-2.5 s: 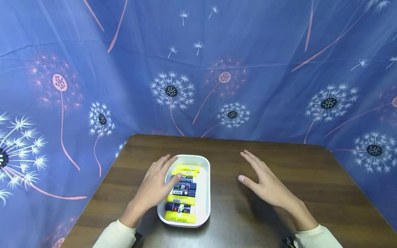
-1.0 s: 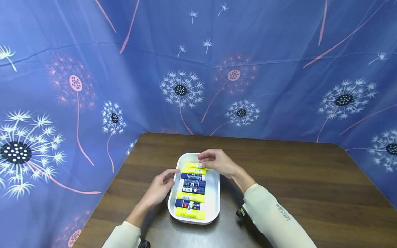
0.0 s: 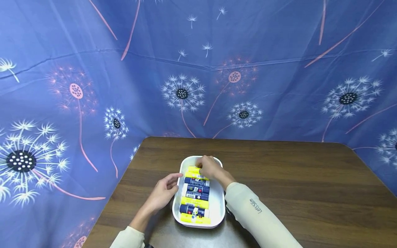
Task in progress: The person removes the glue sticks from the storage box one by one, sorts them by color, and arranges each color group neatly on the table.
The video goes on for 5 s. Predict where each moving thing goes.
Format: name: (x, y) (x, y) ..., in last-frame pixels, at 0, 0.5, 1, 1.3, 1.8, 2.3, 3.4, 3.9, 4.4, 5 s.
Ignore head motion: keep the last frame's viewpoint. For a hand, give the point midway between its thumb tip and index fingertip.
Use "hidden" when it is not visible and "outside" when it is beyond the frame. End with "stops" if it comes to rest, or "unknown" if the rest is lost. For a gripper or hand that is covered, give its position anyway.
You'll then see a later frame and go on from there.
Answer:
yellow glue stick: (195, 169) (197, 168) (217, 153) (230, 161) (233, 170) (235, 170) (232, 172) stops
yellow glue stick: (195, 176) (195, 176) (195, 176) (195, 176) (195, 176) (195, 176) (195, 176) (195, 176) (196, 173) (206, 158)
right hand: (203, 171) (200, 167) (221, 151) (234, 157) (238, 167) (239, 167) (207, 157) (199, 170) (199, 174) (208, 156)

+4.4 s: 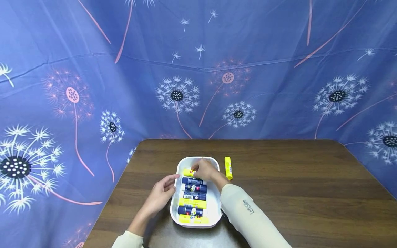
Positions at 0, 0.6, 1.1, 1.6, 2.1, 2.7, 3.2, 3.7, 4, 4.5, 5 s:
yellow glue stick: (192, 173) (201, 157) (244, 163) (243, 169) stops
dark blue glue stick: (194, 181) (194, 181) (194, 181) (194, 181) (194, 181) (194, 181) (194, 181) (194, 181) (192, 180) (193, 177) (215, 167)
right hand: (196, 174) (204, 156) (247, 159) (248, 167) (248, 166) (234, 148) (204, 164) (195, 177) (195, 181) (194, 177) (217, 164)

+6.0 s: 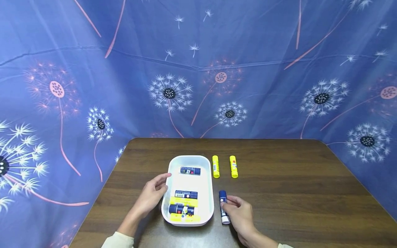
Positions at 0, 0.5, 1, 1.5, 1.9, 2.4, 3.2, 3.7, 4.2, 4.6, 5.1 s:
dark blue glue stick: (189, 171) (189, 171) (189, 171) (189, 171) (189, 171) (195, 170) (196, 176) (217, 170) (241, 189) (240, 201) (240, 202)
right hand: (228, 202) (225, 199) (233, 184) (209, 160) (192, 165) (191, 168) (189, 174) (210, 168) (238, 189) (240, 200) (240, 201)

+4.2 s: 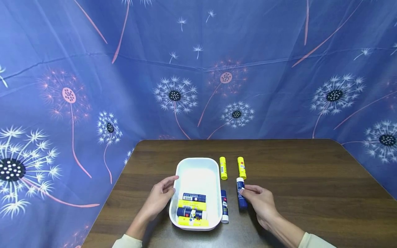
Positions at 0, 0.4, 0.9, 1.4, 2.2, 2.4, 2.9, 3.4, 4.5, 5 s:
dark blue glue stick: (241, 193) (241, 205) (241, 206) (237, 198) stops
dark blue glue stick: (193, 198) (193, 198) (193, 198) (193, 198) (193, 198) (193, 198) (191, 199) (196, 191) (258, 206) (256, 204)
right hand: (245, 191) (247, 203) (247, 203) (254, 181) (193, 191) (191, 194) (192, 201) (193, 190) (264, 202) (262, 201)

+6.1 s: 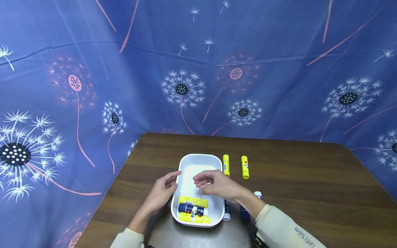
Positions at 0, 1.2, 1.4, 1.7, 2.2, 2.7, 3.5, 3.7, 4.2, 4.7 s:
yellow glue stick: (194, 201) (196, 202) (195, 195) (206, 177) (261, 152) (262, 168) stops
right hand: (201, 187) (193, 203) (192, 193) (207, 170) (266, 147) (268, 164) (255, 146) (224, 163) (192, 202) (192, 214)

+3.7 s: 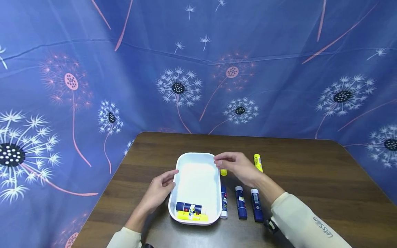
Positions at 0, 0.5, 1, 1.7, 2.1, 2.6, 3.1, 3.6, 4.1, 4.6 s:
dark blue glue stick: (190, 208) (190, 208) (192, 209) (195, 197) (219, 183) (256, 193) (274, 203) (274, 206) (273, 205) (268, 205)
right hand: (221, 161) (189, 200) (189, 212) (192, 194) (220, 176) (260, 185) (278, 195) (277, 199) (280, 196) (262, 165)

